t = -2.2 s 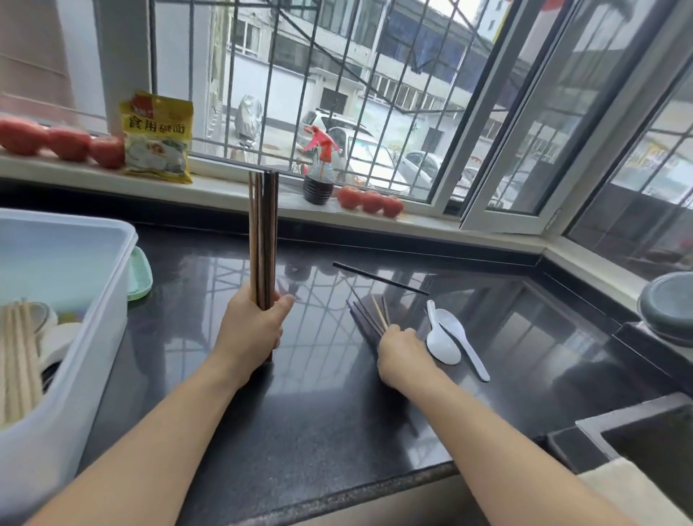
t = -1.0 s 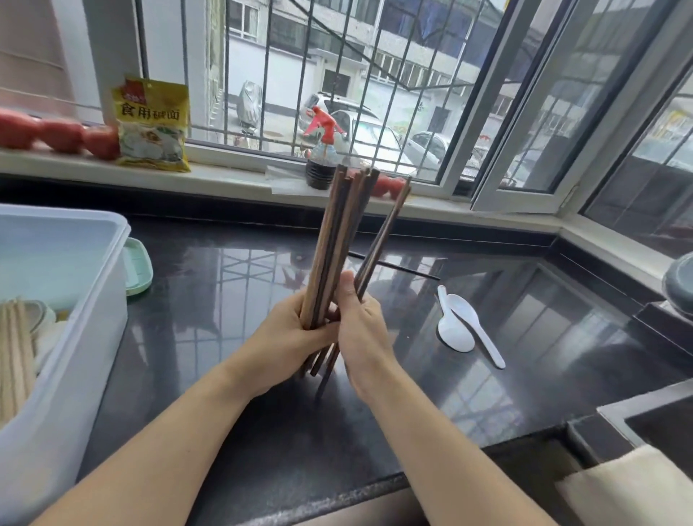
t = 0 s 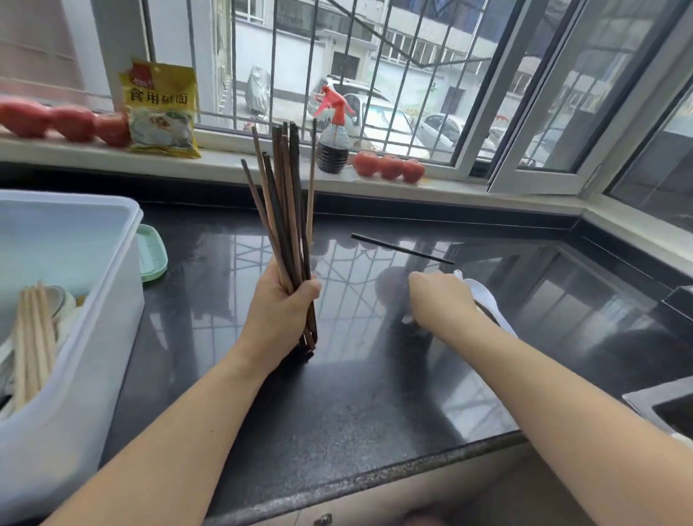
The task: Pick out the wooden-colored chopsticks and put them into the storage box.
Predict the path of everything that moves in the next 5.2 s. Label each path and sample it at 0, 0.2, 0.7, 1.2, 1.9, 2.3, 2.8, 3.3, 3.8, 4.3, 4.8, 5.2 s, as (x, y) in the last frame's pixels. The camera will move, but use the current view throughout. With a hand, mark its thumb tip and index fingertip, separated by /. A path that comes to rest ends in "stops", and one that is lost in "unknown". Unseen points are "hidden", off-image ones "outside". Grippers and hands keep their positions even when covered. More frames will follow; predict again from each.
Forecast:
large bundle of wooden chopsticks: (291, 241) (273, 225) (256, 223) (327, 311) (262, 303) (261, 306) (316, 271) (310, 295) (301, 300) (159, 54) outside outside
black chopstick: (403, 249) (399, 247) (378, 264) (374, 370) hidden hidden hidden hidden hidden hidden hidden hidden
translucent plastic storage box: (56, 336) (56, 336) (56, 336) (56, 336) (56, 336) (56, 336) (56, 336) (56, 336) outside (114, 414) stops
left hand: (315, 279)/(313, 271) (298, 263)/(298, 256) (289, 256)/(282, 258) (359, 339)/(368, 332) (304, 385)/(307, 354) (292, 365)/(298, 344) (337, 339)/(325, 305) (310, 396)/(272, 310) outside outside/(7, 147) outside outside
right hand: (427, 304)/(421, 295) (415, 268)/(407, 256) (385, 263)/(378, 261) (380, 357)/(365, 351) (433, 429)/(410, 425) (271, 348)/(292, 265) (274, 238)/(294, 261) (273, 302)/(294, 322) (273, 338)/(289, 348) (102, 161)/(100, 152) outside (14, 191)/(37, 251)

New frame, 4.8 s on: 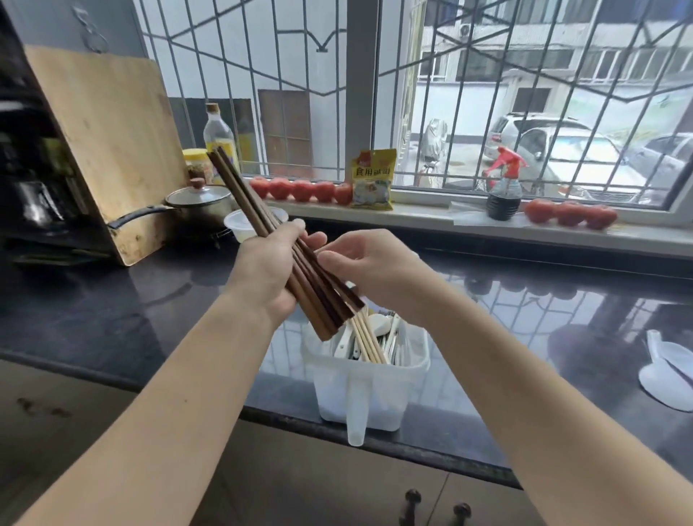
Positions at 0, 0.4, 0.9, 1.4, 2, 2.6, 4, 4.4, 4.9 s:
large bundle of wooden chopsticks: (284, 244) (290, 240) (320, 268) (321, 275) (317, 273) (309, 278) (314, 277) stops
dark reddish-brown chopstick: (297, 239) (345, 227) hidden hidden hidden hidden hidden hidden hidden
light wooden chopstick: hidden hidden hidden hidden (358, 272) (364, 330) hidden hidden hidden
dark brown chopstick: hidden hidden hidden hidden hidden hidden (376, 315) (362, 328) hidden
left hand: (305, 221)/(312, 232) (312, 216)/(318, 232) (341, 241)/(340, 249) (339, 251)/(344, 262) (332, 241)/(333, 260) (321, 249)/(316, 262) (328, 254)/(329, 261) (328, 253)/(327, 255) (330, 252)/(330, 261)
right hand: (320, 254)/(315, 263) (349, 241)/(349, 265) (396, 335)/(386, 341) (337, 266)/(337, 271) (357, 262)/(356, 272) (367, 335)/(371, 346) (389, 311)/(384, 326) (376, 289)/(363, 285) (331, 288)/(339, 290)

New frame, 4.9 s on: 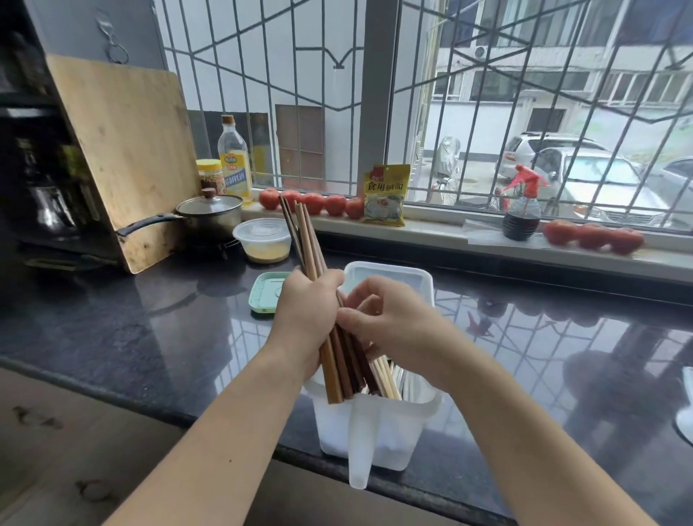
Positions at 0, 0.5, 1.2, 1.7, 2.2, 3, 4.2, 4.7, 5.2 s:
dark reddish-brown chopstick: hidden (393, 298) (372, 350) hidden hidden hidden hidden hidden hidden
dark brown chopstick: hidden hidden hidden hidden (344, 311) (375, 357) hidden hidden hidden
right hand: (337, 310)/(345, 312) (394, 305)/(394, 309) (384, 368)/(382, 371) (381, 379)/(373, 371) (339, 308)/(347, 321) (386, 360)/(381, 363) (349, 280)/(350, 298) (330, 302)/(341, 325) (386, 291)/(391, 314)

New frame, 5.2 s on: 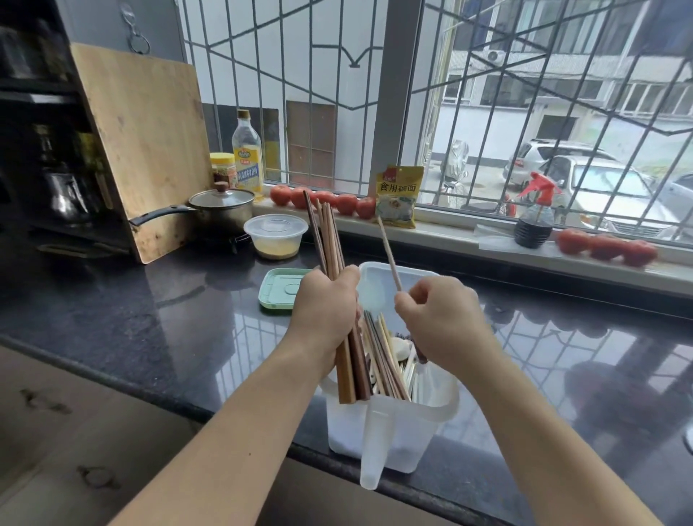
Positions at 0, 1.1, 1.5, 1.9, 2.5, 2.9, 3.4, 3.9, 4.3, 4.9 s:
large bundle of wooden chopsticks: (338, 298) (339, 299) (337, 300) (345, 298) (340, 299) (341, 298) (336, 300) (331, 297) (218, 206) (252, 311)
dark brown chopstick: hidden hidden hidden (364, 314) (397, 362) hidden hidden hidden hidden hidden
dark brown chopstick: hidden hidden hidden hidden hidden hidden hidden (379, 306) (395, 274) (393, 337)
left hand: (352, 267)/(353, 280) (355, 263)/(351, 277) (348, 264)/(350, 285) (353, 260)/(354, 276) (348, 267)/(350, 286) (349, 270)/(351, 288) (353, 271)/(356, 289) (343, 274)/(352, 281) (248, 196)/(246, 206) (275, 322)/(269, 330)
right hand: (403, 293)/(407, 316) (351, 290)/(357, 319) (348, 295)/(360, 317) (360, 311)/(360, 299) (396, 366)/(388, 361) (392, 320)/(383, 320) (357, 304)/(363, 313) (371, 300)/(371, 297) (399, 287)/(386, 282) (397, 330)/(409, 347)

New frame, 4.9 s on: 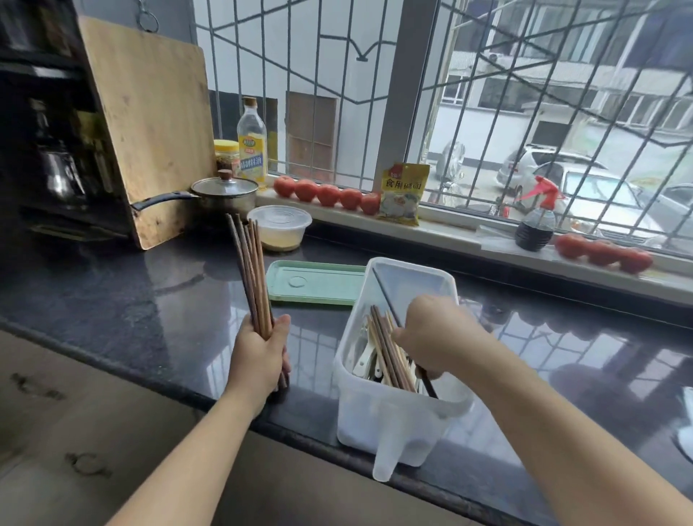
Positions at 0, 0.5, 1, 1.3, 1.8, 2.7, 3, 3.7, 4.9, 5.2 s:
large bundle of wooden chopsticks: (260, 302) (266, 309) (269, 310) (278, 309) (286, 312) (278, 306) (278, 305) (302, 306) (285, 305) (264, 303)
dark brown chopstick: hidden hidden hidden hidden (310, 303) (395, 349) hidden hidden hidden hidden
dark slender chopstick: hidden hidden hidden hidden hidden (303, 304) (310, 299) (414, 273) hidden hidden
brown wooden chopstick: hidden hidden hidden hidden hidden hidden hidden hidden (308, 297) (445, 201)
left hand: (283, 313)/(276, 322) (287, 324)/(288, 336) (295, 328)/(297, 333) (300, 332)/(304, 331) (308, 340)/(314, 339) (301, 330)/(295, 329) (302, 331)/(300, 332) (317, 336)/(304, 350) (307, 334)/(307, 334) (293, 329)/(292, 330)
right hand: (408, 326)/(420, 344) (382, 332)/(401, 341) (397, 360)/(400, 363) (400, 373)/(399, 373) (297, 296)/(303, 307) (407, 319)/(412, 334) (355, 267)/(347, 274) (409, 227)/(412, 251) (300, 280)/(304, 293) (442, 186)/(434, 200)

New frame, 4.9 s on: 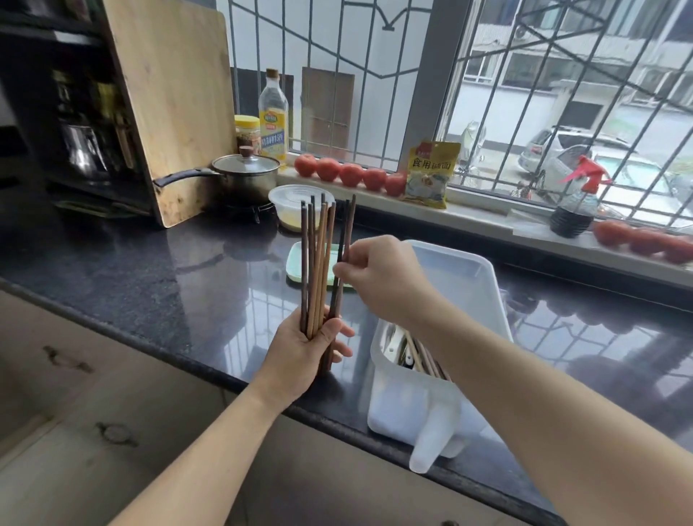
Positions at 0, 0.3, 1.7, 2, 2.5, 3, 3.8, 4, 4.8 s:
large bundle of wooden chopsticks: (316, 287) (294, 284) (334, 290) (316, 284) (328, 290) (319, 289) (310, 284) (319, 286) (325, 287)
brown wooden chopstick: (341, 280) (505, 178) hidden hidden hidden hidden hidden hidden hidden
dark slender chopstick: hidden hidden (351, 287) (540, 186) (426, 324) hidden hidden hidden hidden
brown wooden chopstick: hidden hidden hidden hidden hidden (339, 283) (503, 176) (449, 303) hidden
left hand: (339, 318)/(338, 317) (323, 312)/(322, 313) (348, 324)/(346, 329) (338, 312)/(331, 326) (346, 315)/(329, 333) (338, 315)/(338, 323) (330, 311)/(332, 318) (337, 319)/(340, 321) (343, 322)/(353, 324)
right hand: (335, 262)/(338, 275) (502, 161)/(492, 176) (344, 282)/(349, 292) (548, 168)/(528, 182) (413, 309)/(432, 326) (426, 263)/(419, 276) (509, 152)/(490, 171) (430, 258)/(443, 274) (341, 277)/(337, 278)

